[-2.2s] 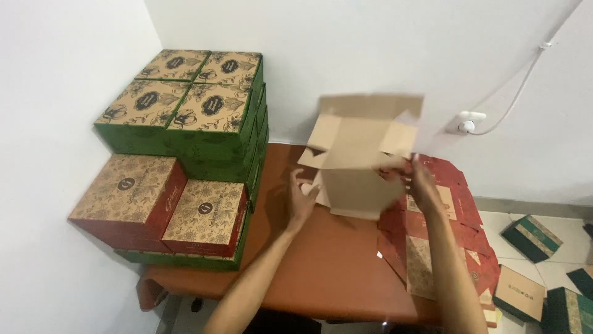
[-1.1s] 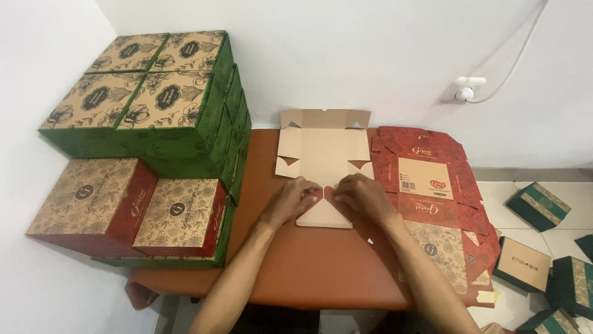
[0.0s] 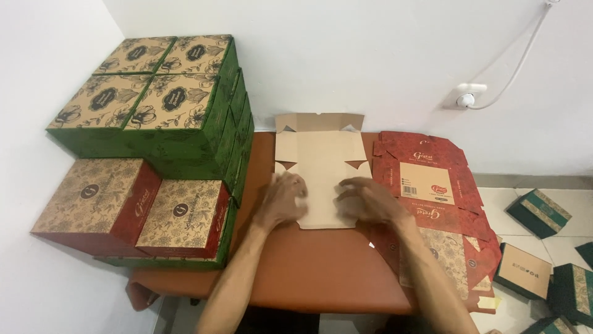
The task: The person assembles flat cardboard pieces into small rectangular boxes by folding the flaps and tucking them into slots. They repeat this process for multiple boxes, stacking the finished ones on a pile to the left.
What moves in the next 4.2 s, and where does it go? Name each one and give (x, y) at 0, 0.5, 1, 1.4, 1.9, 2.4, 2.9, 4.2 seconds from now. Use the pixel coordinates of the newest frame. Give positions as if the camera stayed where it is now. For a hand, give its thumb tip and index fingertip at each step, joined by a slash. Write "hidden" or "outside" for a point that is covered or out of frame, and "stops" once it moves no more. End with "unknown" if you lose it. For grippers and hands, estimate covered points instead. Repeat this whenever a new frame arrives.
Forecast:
left hand: (303, 210)/(301, 200) (323, 220)/(312, 209) (321, 203)/(309, 192) (299, 187)/(292, 156) (315, 193)/(312, 175) (288, 184)/(289, 159) (318, 227)/(317, 222) (308, 189)/(288, 158)
right hand: (348, 213)/(339, 200) (333, 222)/(333, 201) (331, 203)/(336, 188) (345, 189)/(346, 155) (336, 196)/(328, 185) (344, 187)/(336, 159) (349, 175)/(356, 178) (338, 198)/(346, 174)

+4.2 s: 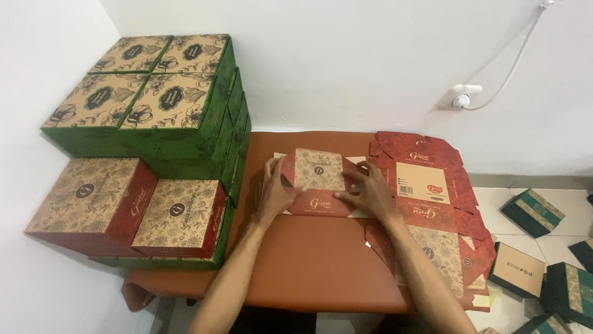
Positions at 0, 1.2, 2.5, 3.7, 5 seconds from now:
red and tan foldable cardboard box: (320, 183) (323, 174) (312, 176) (313, 211) (315, 194)
left hand: (305, 190)/(285, 159) (276, 180)/(289, 176) (322, 203)/(306, 191) (309, 203)/(313, 187) (320, 212)/(323, 191)
right hand: (335, 199)/(343, 174) (353, 185)/(343, 179) (376, 178)/(388, 161) (339, 189)/(348, 183) (347, 169)/(350, 189)

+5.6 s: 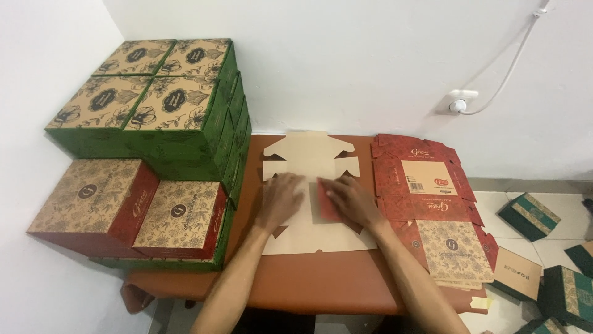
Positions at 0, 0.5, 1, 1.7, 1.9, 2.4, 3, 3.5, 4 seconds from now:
left hand: (304, 194)/(306, 179) (281, 169)/(277, 170) (304, 199)/(308, 189) (317, 207)/(311, 182) (319, 202)/(311, 181) (318, 202)/(314, 181) (268, 198)/(279, 183) (285, 192)/(290, 188) (287, 191)/(290, 188)
right hand: (329, 193)/(323, 183) (322, 214)/(322, 190) (321, 204)/(319, 188) (315, 209)/(314, 189) (318, 197)/(317, 184) (316, 197)/(313, 184) (354, 200)/(356, 194) (325, 258)/(311, 216) (342, 254)/(314, 215)

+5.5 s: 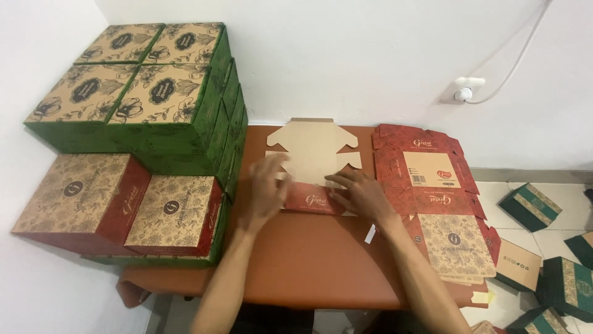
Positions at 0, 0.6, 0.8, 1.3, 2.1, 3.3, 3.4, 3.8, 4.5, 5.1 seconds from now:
red and tan foldable cardboard box: (313, 172) (313, 172) (313, 172) (316, 168) (318, 168) (306, 172) (311, 175) (338, 160) (353, 165) (349, 169)
left hand: (288, 174)/(292, 160) (317, 205)/(314, 181) (314, 219)/(314, 193) (319, 204)/(320, 195) (315, 200)/(322, 177) (319, 218)/(324, 215) (316, 223)/(319, 218) (311, 206)/(313, 203) (291, 188)/(303, 185) (311, 189)/(317, 174)
right hand: (331, 196)/(328, 179) (318, 210)/(324, 180) (336, 217)/(332, 187) (350, 205)/(340, 188) (343, 198)/(343, 190) (346, 170)/(355, 144) (347, 170)/(354, 147) (374, 166)/(377, 143) (341, 211)/(333, 194) (331, 183)/(326, 183)

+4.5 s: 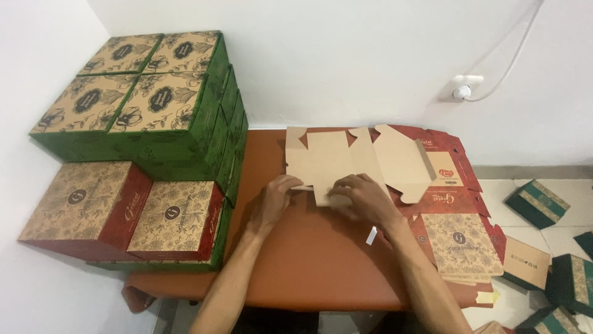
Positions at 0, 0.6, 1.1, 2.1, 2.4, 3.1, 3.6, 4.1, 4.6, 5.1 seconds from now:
red and tan foldable cardboard box: (352, 164) (348, 169) (347, 170) (337, 163) (337, 164) (337, 164) (330, 162) (319, 164) (317, 162) (328, 165)
left hand: (290, 189)/(303, 186) (310, 190)/(316, 174) (312, 190)/(317, 177) (303, 185)/(305, 174) (310, 187)/(311, 178) (314, 192)/(314, 181) (317, 194)/(314, 184) (324, 199)/(320, 189) (299, 184)/(298, 164) (299, 190)/(306, 174)
right hand: (341, 210)/(332, 194) (330, 183)/(325, 183) (331, 184)/(327, 184) (358, 193)/(355, 187) (336, 186)/(336, 180) (330, 190)/(331, 186) (334, 186)/(330, 181) (336, 181)/(339, 185) (345, 174)/(340, 166) (329, 186)/(329, 182)

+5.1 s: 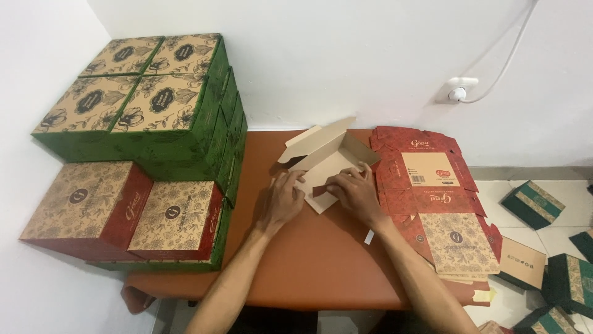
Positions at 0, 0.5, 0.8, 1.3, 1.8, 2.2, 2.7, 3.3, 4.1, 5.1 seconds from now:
red and tan foldable cardboard box: (326, 166) (323, 164) (309, 164) (309, 163) (308, 164) (308, 164) (306, 164) (314, 161) (303, 164) (304, 167)
left hand: (297, 191)/(305, 176) (305, 203)/(310, 198) (310, 189)/(302, 189) (317, 191)/(312, 182) (308, 192)/(306, 186) (307, 191)/(305, 191) (306, 192)/(305, 189) (299, 199)/(308, 191) (311, 188)/(308, 187) (309, 197)/(312, 191)
right hand: (327, 188)/(328, 183) (338, 198)/(340, 204) (331, 197)/(338, 196) (329, 190)/(335, 186) (335, 190)/(335, 181) (329, 190)/(329, 183) (329, 191)/(334, 186) (336, 189)/(338, 182) (322, 194)/(324, 188) (318, 193)/(320, 190)

